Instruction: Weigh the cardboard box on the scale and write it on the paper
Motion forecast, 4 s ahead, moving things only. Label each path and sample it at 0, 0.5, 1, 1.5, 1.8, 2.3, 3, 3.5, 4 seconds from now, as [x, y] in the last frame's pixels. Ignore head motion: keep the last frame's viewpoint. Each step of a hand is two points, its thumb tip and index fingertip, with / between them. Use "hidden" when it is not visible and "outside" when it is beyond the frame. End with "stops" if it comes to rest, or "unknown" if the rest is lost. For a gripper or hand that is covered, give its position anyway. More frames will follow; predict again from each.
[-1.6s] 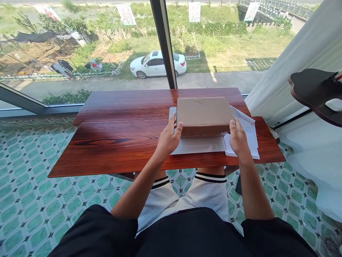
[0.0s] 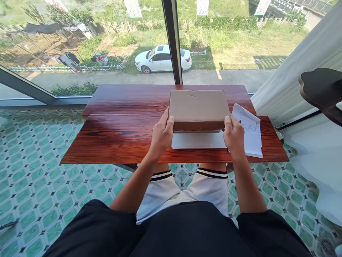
brown cardboard box: [199, 110] [168, 107] [144, 111] [135, 117] [136, 119] stops
left hand: [171, 117]/[173, 106] [135, 117]/[139, 105] [108, 122]/[113, 109] [100, 123]/[104, 115] [102, 124]/[106, 119] [105, 126]/[107, 120] [106, 127]/[106, 120] [112, 123]/[101, 106] [185, 134]/[197, 123]
right hand: [228, 117]/[221, 122] [199, 115]/[193, 111] [172, 120]/[169, 116] [159, 126]/[157, 121] [157, 128]/[157, 124] [155, 130]/[159, 121] [155, 131]/[161, 120] [169, 126]/[171, 115] [210, 116]/[205, 117]

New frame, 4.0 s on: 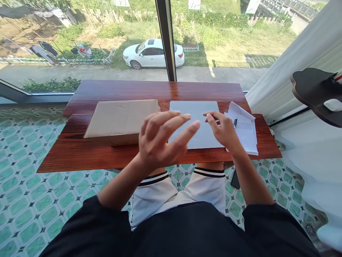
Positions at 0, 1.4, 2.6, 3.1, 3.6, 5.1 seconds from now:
black pen: [235, 124] [234, 131] [252, 125] [251, 125] [257, 125] [250, 124]
left hand: [185, 136]/[199, 125] [240, 165]/[247, 163] [240, 164]/[247, 161] stops
right hand: [208, 115]/[202, 116] [237, 124]/[232, 124] [244, 117]/[241, 120] [235, 120]/[237, 127] [242, 117]/[243, 125] [234, 120]/[236, 128]

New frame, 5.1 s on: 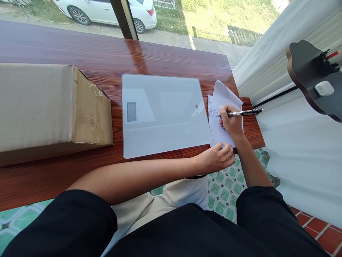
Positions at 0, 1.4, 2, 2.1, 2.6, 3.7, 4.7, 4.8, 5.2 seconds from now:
black pen: [241, 114] [241, 112] [240, 112] [240, 112] [240, 111] [230, 104] [223, 104] stops
left hand: [226, 158]/[231, 154] [226, 158]/[231, 155] [226, 159]/[231, 155] [226, 158]/[231, 155] [226, 158]/[231, 154] [226, 158]/[232, 154] [224, 165]/[232, 162] [225, 170]/[232, 168] [219, 175]/[225, 174]
right hand: [221, 107]/[222, 118] [220, 107]/[223, 118] [221, 107]/[223, 117] [221, 108]/[223, 118] [221, 108]/[223, 118] [237, 106]/[239, 100] [233, 106]/[233, 105] stops

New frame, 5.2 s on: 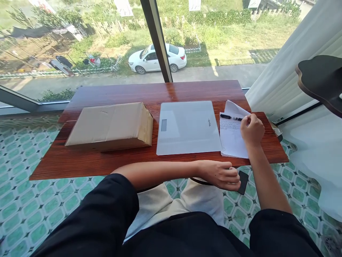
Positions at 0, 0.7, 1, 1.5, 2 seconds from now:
black pen: [233, 118] [232, 118] [233, 118] [233, 118] [226, 121]
left hand: [230, 182]/[236, 183] [159, 159]/[167, 160] [132, 158]/[139, 155] [122, 159]/[124, 154] [61, 160]/[41, 155]
right hand: [246, 119]/[246, 121] [246, 119]/[245, 121] [247, 119]/[246, 123] [241, 121]/[243, 124] [180, 137]/[186, 124]

